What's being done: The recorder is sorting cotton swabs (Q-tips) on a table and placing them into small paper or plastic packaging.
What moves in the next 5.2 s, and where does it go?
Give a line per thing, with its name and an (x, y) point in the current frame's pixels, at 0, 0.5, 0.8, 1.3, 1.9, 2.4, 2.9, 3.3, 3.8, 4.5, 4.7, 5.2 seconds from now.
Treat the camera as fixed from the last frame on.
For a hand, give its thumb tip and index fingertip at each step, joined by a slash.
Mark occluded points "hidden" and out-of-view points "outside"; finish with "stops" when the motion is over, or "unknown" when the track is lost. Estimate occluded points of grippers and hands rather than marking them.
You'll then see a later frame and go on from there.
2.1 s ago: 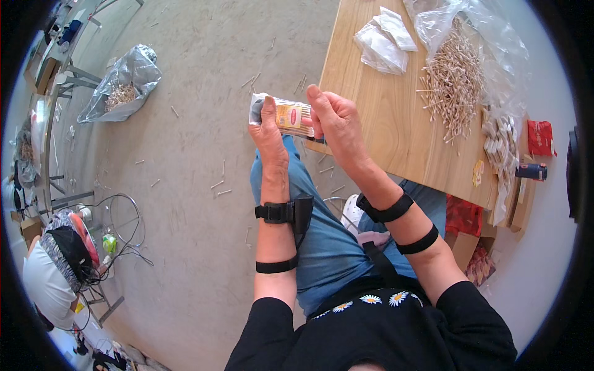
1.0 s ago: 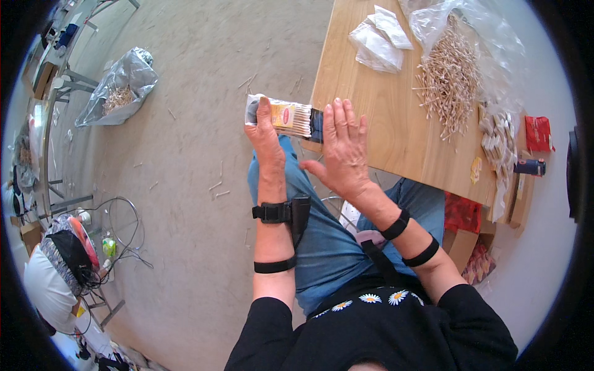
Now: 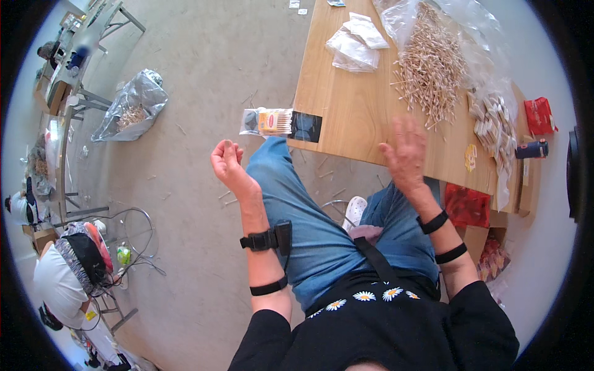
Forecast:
small bunch of cotton swabs: hidden hidden hidden (395, 132) (387, 140) stops
left hand: (224, 142)/(227, 144) (357, 170)/(349, 154) (375, 173)/(371, 143) (394, 177)/(395, 132) (386, 181)/(387, 139) (384, 183)/(388, 138) (383, 186)/(387, 141) (385, 185)/(389, 136) stops
right hand: (382, 146)/(398, 119) (391, 145)/(410, 126) (400, 151)/(410, 130) (407, 113)/(406, 108) (393, 124)/(391, 125) (405, 142)/(406, 139) (390, 141)/(391, 141) (394, 124)/(397, 121) (411, 114)/(411, 115) (407, 123)/(406, 124) (404, 126)/(405, 127) (396, 129)/(395, 129)

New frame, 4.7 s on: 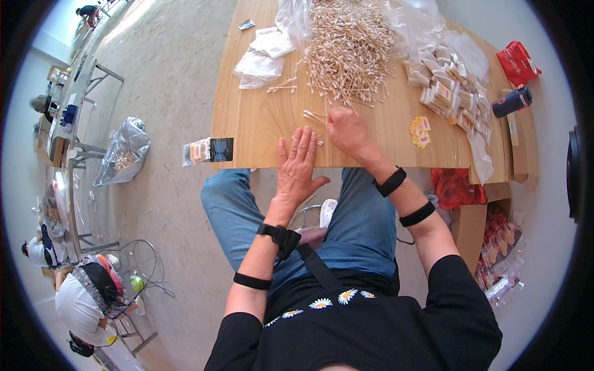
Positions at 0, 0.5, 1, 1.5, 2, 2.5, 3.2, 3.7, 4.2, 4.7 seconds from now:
right hand: (333, 120)/(335, 121) (325, 125)/(326, 126) (326, 123)/(327, 121) (318, 127)/(318, 124) (298, 92)/(294, 89) (332, 97)/(332, 98) (323, 119)/(323, 118) (324, 119)/(323, 115) (321, 116)/(322, 115) (328, 114)/(331, 113)

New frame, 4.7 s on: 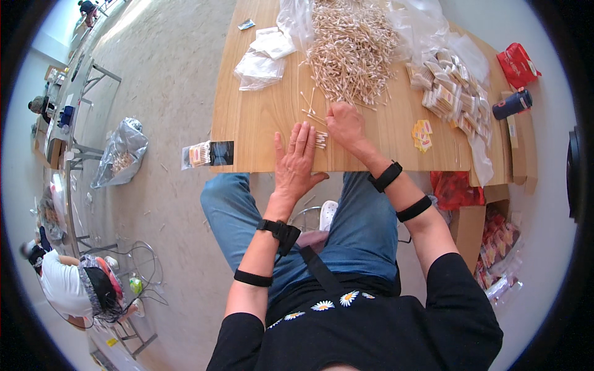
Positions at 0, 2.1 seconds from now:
right hand: (329, 117)/(331, 116) (328, 103)/(327, 101)

